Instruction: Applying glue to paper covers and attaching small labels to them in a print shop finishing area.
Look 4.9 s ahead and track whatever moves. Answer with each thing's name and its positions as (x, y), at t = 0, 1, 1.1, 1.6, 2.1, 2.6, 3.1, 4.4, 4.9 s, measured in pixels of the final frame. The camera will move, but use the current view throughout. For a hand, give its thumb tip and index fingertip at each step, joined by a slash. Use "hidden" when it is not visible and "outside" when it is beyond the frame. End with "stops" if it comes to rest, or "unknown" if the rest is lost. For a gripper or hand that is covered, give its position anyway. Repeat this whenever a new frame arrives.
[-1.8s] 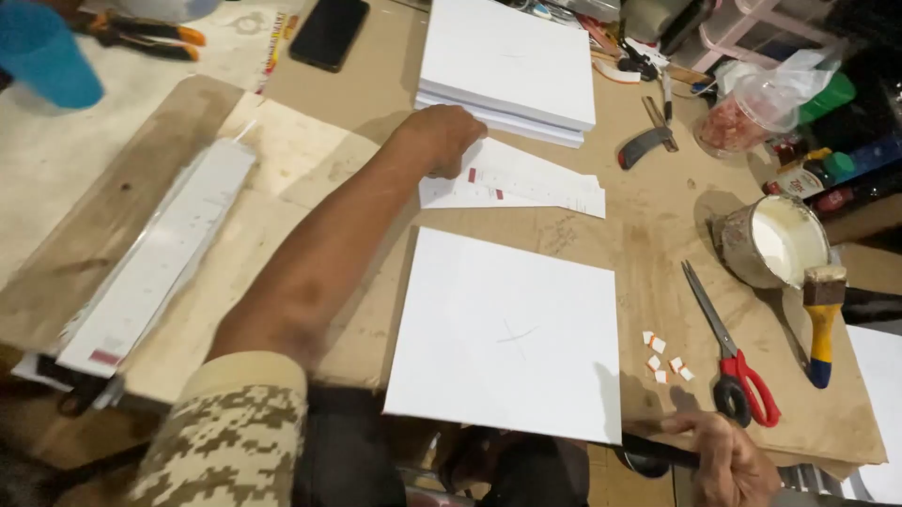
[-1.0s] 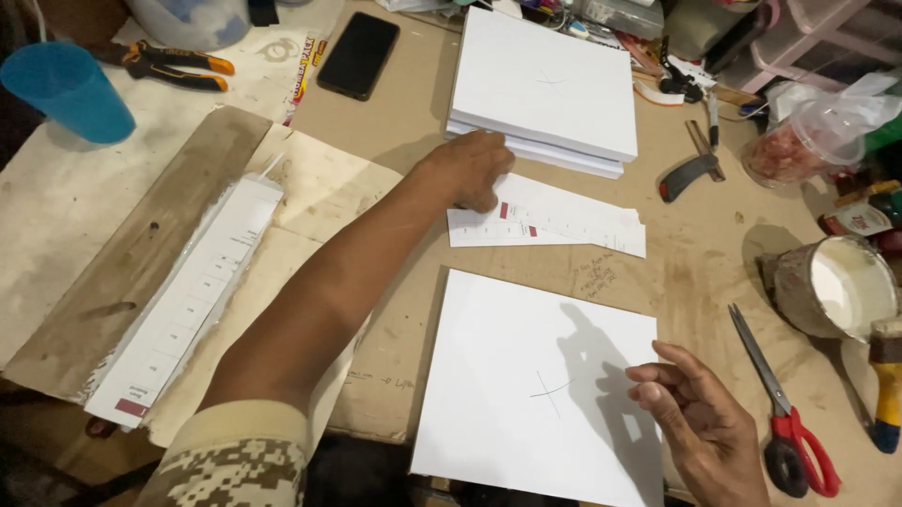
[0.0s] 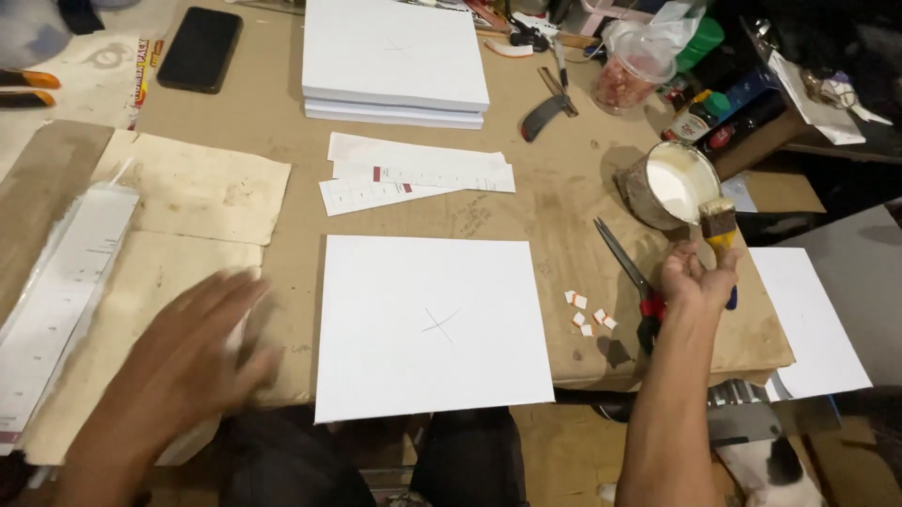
paintbrush with yellow and blue handle: (722, 242) (746, 164) (747, 169) (767, 213) (533, 175) outside (79, 158) (13, 328) outside
left hand: (269, 351)/(263, 286) (202, 399)/(206, 391) (204, 409)/(208, 388) (205, 439)/(219, 376) (233, 410)/(248, 363) (135, 419)/(85, 417) (104, 407)/(62, 416) (108, 254)/(124, 253) (64, 242)/(108, 250)
right hand: (739, 243)/(705, 239) (741, 169)/(761, 162) (746, 173)/(765, 169) (756, 218)/(772, 209) (517, 202)/(526, 143) outside (112, 180)/(122, 158) (60, 346)/(81, 330) (26, 346)/(47, 330)

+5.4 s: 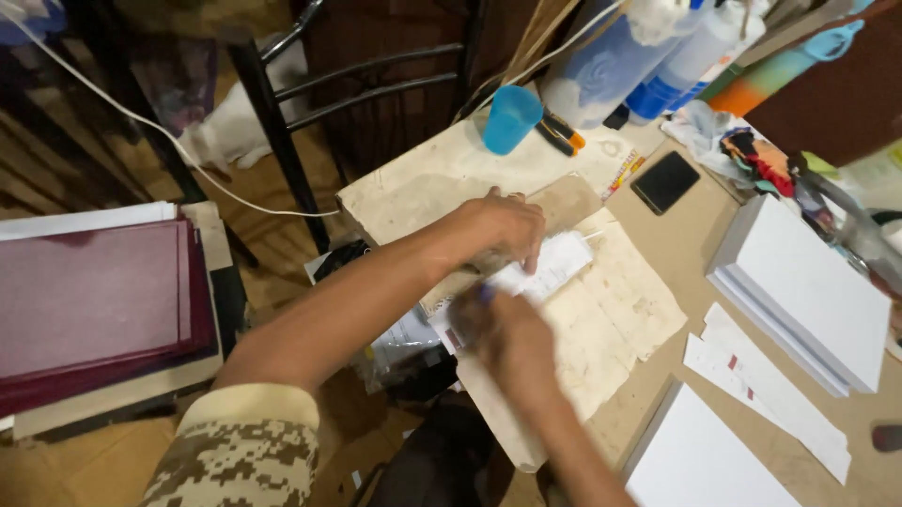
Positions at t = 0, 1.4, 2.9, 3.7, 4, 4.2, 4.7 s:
paintbrush with yellow and blue handle: (475, 306) (599, 211) outside stops
long white spine strip with maroon mark: (517, 284) (517, 284) hidden outside outside outside outside
left hand: (520, 263)/(532, 246) (425, 341)/(444, 316) unknown
right hand: (464, 328)/(464, 325) (578, 228)/(595, 216) outside outside outside outside outside

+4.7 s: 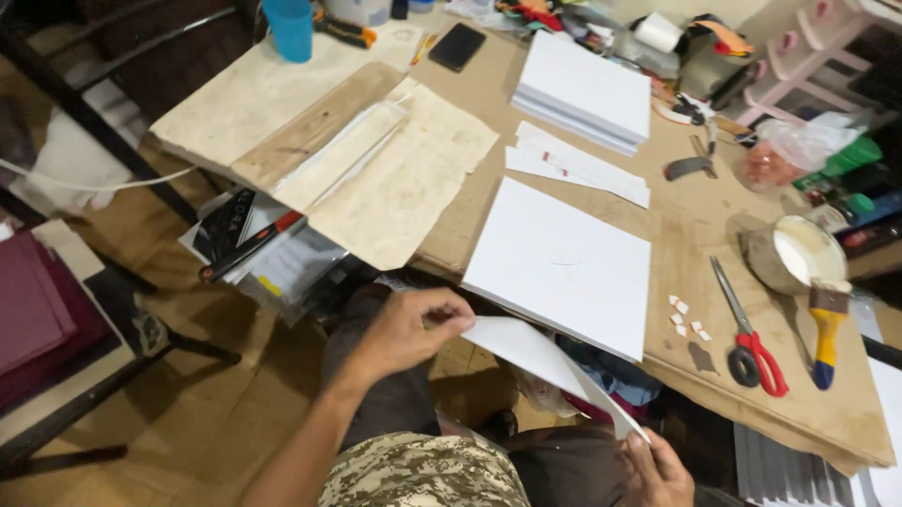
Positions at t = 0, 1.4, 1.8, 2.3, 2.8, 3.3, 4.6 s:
long white spine strip with maroon mark: (552, 362) (555, 340) (556, 340) (546, 339) (541, 327) stops
left hand: (469, 322)/(474, 321) (465, 294)/(441, 289) (465, 294)/(442, 288) (466, 293)/(448, 295) (461, 293)/(438, 286) (461, 291)/(440, 289) (465, 299)/(489, 245)
right hand: (634, 433)/(631, 428) (643, 382)/(640, 382) (643, 380)/(639, 379) (626, 391)/(632, 386) (626, 371)/(621, 371) (626, 372)/(621, 373) (487, 319)/(503, 285)

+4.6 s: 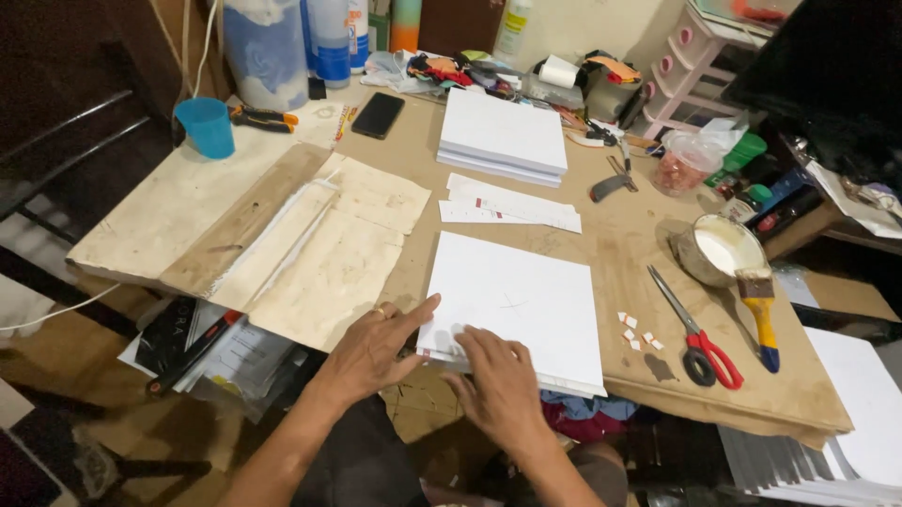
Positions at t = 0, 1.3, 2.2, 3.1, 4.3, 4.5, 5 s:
left hand: (428, 358)/(439, 302) (441, 374)/(446, 365) (474, 359)/(488, 345) (425, 353)/(434, 312) (432, 353)/(439, 295) (428, 353)/(437, 292) (432, 372)/(448, 308)
right hand: (452, 374)/(461, 337) (585, 411)/(581, 396) (514, 391)/(501, 372) (474, 360)/(459, 347) (514, 371)/(520, 340) (587, 388)/(600, 351) (607, 366)/(610, 359)

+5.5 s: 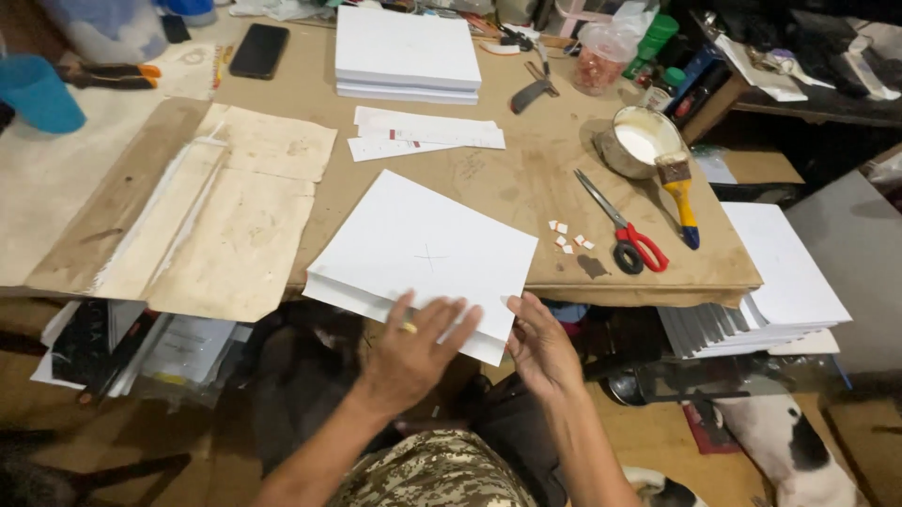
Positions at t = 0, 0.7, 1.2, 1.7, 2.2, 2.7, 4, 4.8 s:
white paper block marked with an X: (426, 259) (639, 193) (468, 227) (438, 213) stops
long white spine strip with maroon mark: (402, 315) (423, 202) (465, 303) (445, 277) (445, 277) (445, 277) (443, 267) (437, 265)
left hand: (450, 330)/(477, 309) (483, 150)/outside (368, 239)/(341, 198) (330, 276)/(331, 239) (341, 273)/(329, 234) (340, 274)/(330, 226) (358, 264)/(336, 231) (416, 305)/(419, 266)
right hand: (508, 296)/(517, 291) (595, 335)/(561, 347) (517, 199)/(526, 191) (513, 234)/(520, 219) (534, 247)/(543, 232) (543, 258)/(550, 241) (523, 266)/(542, 247) (526, 263)/(543, 250)

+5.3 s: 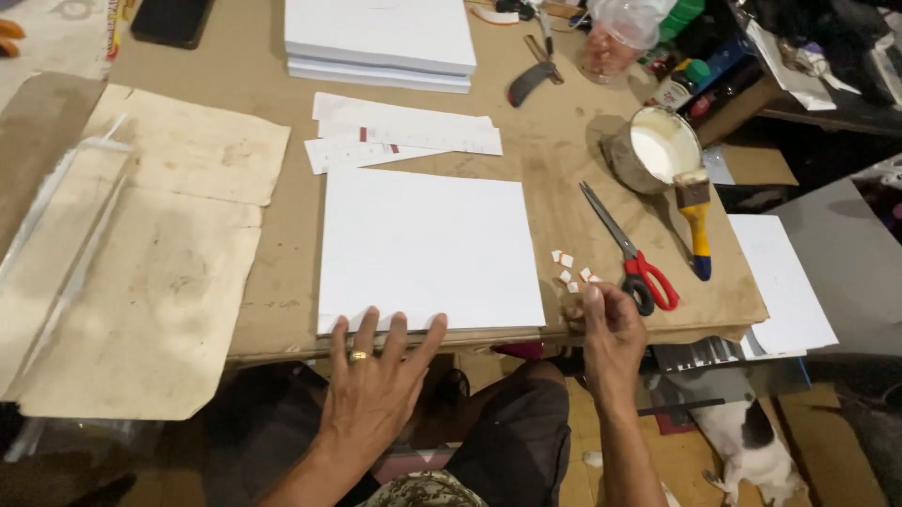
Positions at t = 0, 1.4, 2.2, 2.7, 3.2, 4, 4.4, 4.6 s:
left hand: (421, 367)/(439, 320) (381, 374)/(373, 316) (384, 374)/(390, 313) (385, 369)/(372, 307) (328, 344)/(338, 284) (343, 332)/(344, 283) stops
right hand: (583, 295)/(580, 295) (484, 358)/(504, 314) (419, 367)/(416, 329) (560, 327)/(567, 295) (353, 349)/(366, 324) (528, 314)/(539, 268) (547, 309)/(553, 272) (531, 301)/(524, 282)

